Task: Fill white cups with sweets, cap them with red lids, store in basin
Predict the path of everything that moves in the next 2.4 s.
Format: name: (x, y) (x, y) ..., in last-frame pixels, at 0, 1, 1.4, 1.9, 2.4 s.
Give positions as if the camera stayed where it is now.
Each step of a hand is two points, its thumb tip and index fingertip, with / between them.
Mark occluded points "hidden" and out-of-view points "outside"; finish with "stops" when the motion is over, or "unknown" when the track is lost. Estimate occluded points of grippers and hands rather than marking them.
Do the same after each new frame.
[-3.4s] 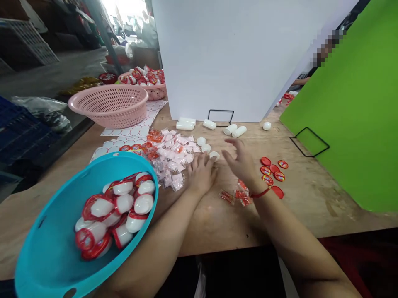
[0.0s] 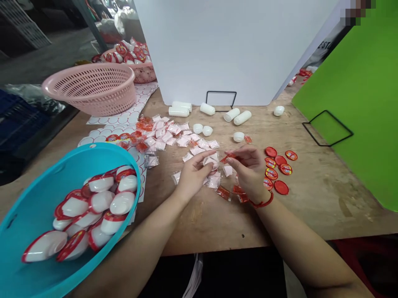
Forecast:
white plastic cup: (208, 161) (211, 161) (211, 171) (212, 166) (211, 160)
red wrapped sweet: (229, 156) (211, 159) (212, 170) (213, 164) (211, 159)
left hand: (217, 163)/(216, 151) (216, 160)/(214, 153) (215, 170)/(218, 159) (216, 167)/(217, 155) (215, 161)/(212, 153)
right hand: (226, 159)/(234, 152) (251, 142)/(243, 141) (216, 190)/(235, 156) (265, 157)/(270, 152) (265, 148)/(266, 143)

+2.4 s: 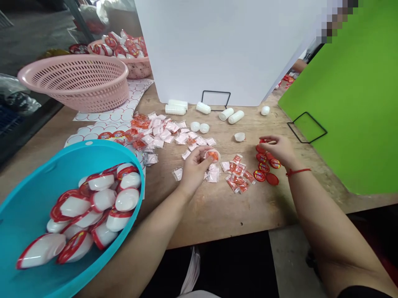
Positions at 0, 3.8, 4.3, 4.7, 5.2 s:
white plastic cup: (239, 137) (239, 137) (239, 137) (239, 137) (231, 140)
left hand: (217, 156)/(212, 150) (220, 171)/(215, 156) (230, 173)/(229, 164) (224, 172)/(224, 172) (231, 187)/(231, 182)
right hand: (258, 145)/(259, 140) (206, 117)/(203, 122) (249, 159)/(248, 154) (236, 139)/(237, 134) (227, 145)/(229, 136)

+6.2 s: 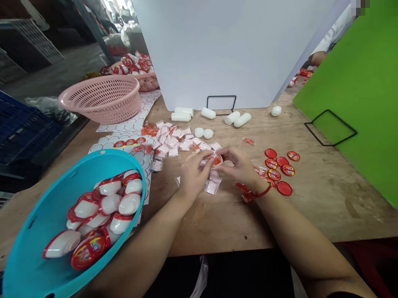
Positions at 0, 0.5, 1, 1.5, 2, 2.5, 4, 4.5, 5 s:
white plastic cup: (217, 161) (213, 163) (207, 163) (209, 168) (211, 170) (219, 162) (221, 155) (111, 188) (111, 188)
red oval lid: (271, 153) (271, 153) (267, 150) (208, 163) (209, 166) (217, 155) (218, 148) hidden hidden
left hand: (213, 159)/(214, 153) (218, 160)/(206, 149) (213, 161)/(207, 151) (216, 171)/(213, 154) (216, 169)/(216, 156) (217, 160)/(216, 146) (203, 153)/(211, 147) (171, 144)/(194, 134) (193, 158)/(212, 124)
right hand: (214, 168)/(216, 156) (210, 172)/(211, 159) (263, 149)/(267, 143) (210, 166)/(204, 163) (208, 179)/(202, 167) (214, 174)/(210, 154) (215, 166)/(220, 149) (111, 199)/(99, 174) (165, 212)/(153, 166)

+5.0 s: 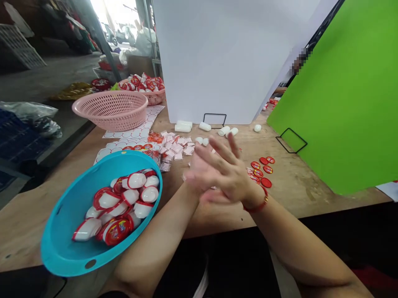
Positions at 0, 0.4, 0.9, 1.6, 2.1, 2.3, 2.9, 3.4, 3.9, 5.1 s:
white plastic cup: (199, 141) (199, 141) (199, 140) (191, 157) (190, 156) (188, 155) (183, 154) (198, 155) (206, 161) (205, 165)
white plastic cup: (205, 142) (205, 142) (203, 142) (197, 167) (195, 165) (192, 165) (188, 165) (200, 168) (204, 173) hidden
red oval lid: (256, 165) (256, 165) (256, 165) (256, 165) (256, 165) (256, 165) (256, 165) (256, 165) (256, 165) (205, 165)
left hand: (215, 147)/(222, 130) (217, 160)/(217, 149) (205, 163)/(205, 155) (187, 154)/(197, 156) (186, 151)/(188, 153) (184, 151)/(183, 151) (182, 152)/(178, 150) (200, 153)/(198, 155) (211, 160)/(204, 158) (210, 162)/(201, 158)
right hand: (195, 184)/(188, 153) (244, 156)/(243, 152) (200, 140)/(201, 135) (199, 174)/(192, 159) (214, 153)/(213, 150) (207, 147)/(206, 140) (196, 153)/(192, 148) (200, 155)/(196, 149) (215, 161)/(213, 155) (205, 170)/(200, 161)

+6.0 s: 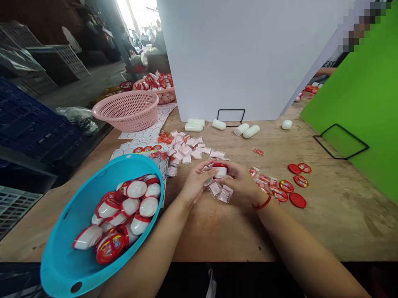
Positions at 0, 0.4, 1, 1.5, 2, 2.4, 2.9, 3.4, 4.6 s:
white plastic cup: (220, 171) (221, 170) (215, 164) (216, 164) (196, 159) (196, 159) (204, 159) (211, 166) (210, 168)
white plastic cup: (208, 180) (208, 180) (210, 184) (206, 182) (204, 179) (202, 176) (200, 173) (207, 177) (206, 180)
red oval lid: (220, 166) (221, 165) (225, 167) (225, 166) (223, 173) (226, 172) (225, 173) (228, 167) (226, 165)
red wrapped sweet: hidden hidden hidden hidden hidden hidden hidden (221, 167) (209, 168)
left hand: (221, 170)/(217, 161) (220, 168)/(218, 163) (222, 172)/(217, 175) (215, 164)/(213, 177) (207, 162)/(194, 157) (207, 166)/(196, 153) (206, 163)/(201, 155) (221, 173)/(215, 162) (215, 165)/(210, 162)
right hand: (215, 181)/(213, 163) (217, 179)/(215, 165) (222, 169)/(220, 160) (216, 172)/(218, 161) (210, 180)/(212, 166) (221, 175)/(217, 172) (221, 178)/(219, 173) (217, 170)/(222, 165) (226, 163)/(226, 156)

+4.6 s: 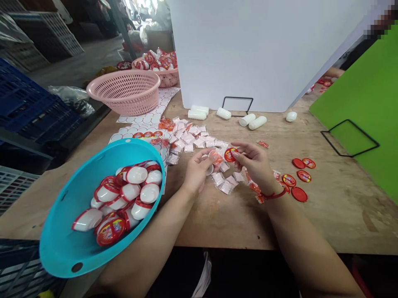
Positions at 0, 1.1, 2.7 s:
red oval lid: (231, 155) (221, 164) (226, 163)
right hand: (232, 153)/(232, 146) (225, 167)/(221, 164) (229, 162)/(228, 156)

